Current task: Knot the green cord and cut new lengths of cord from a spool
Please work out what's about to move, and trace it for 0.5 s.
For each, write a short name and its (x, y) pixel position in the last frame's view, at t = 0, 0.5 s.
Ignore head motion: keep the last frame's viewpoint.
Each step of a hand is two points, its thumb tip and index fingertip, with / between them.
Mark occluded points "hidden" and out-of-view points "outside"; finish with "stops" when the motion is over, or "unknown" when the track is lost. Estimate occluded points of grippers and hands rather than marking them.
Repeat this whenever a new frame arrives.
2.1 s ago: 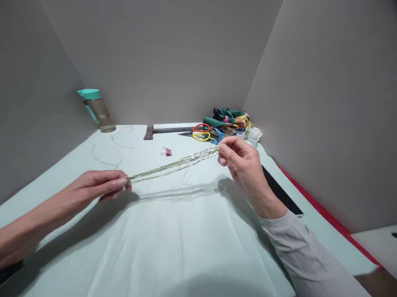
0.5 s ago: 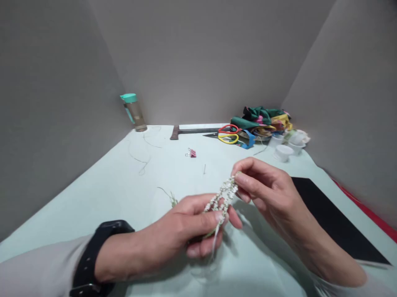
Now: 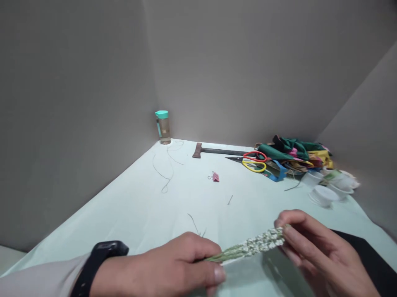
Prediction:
bundle of knotted green cords: (239, 250) (229, 219)
left hand: (237, 284)/outside (185, 187)/(182, 194)
right hand: (280, 221)/(278, 229) (280, 206)/(280, 216)

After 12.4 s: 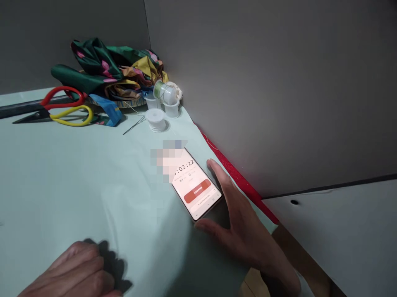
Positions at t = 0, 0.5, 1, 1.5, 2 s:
right hand: (193, 222)/(212, 161) (193, 210)/(208, 161) (187, 216)/(207, 161) (197, 210)/(211, 162) outside

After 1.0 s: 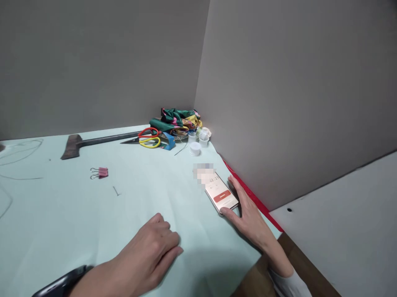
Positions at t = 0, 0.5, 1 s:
right hand: (220, 204)/(230, 176) (226, 201)/(233, 177) (155, 211)/(153, 185)

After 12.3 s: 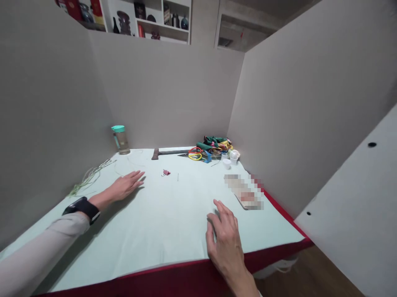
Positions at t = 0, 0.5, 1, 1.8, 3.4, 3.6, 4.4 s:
white spool of green cord: (234, 154) (234, 154) (234, 154) (234, 154) (233, 148) (237, 144) (215, 148)
left hand: (142, 186)/(144, 177) (127, 181)/(125, 174) (171, 176)/(171, 174) unknown
right hand: (214, 222)/(206, 220) (212, 223)/(204, 220) (228, 198)/(221, 194) (222, 162)/(223, 158) (229, 145)/(230, 142) (232, 140)/(233, 138) (217, 140)/(210, 133)

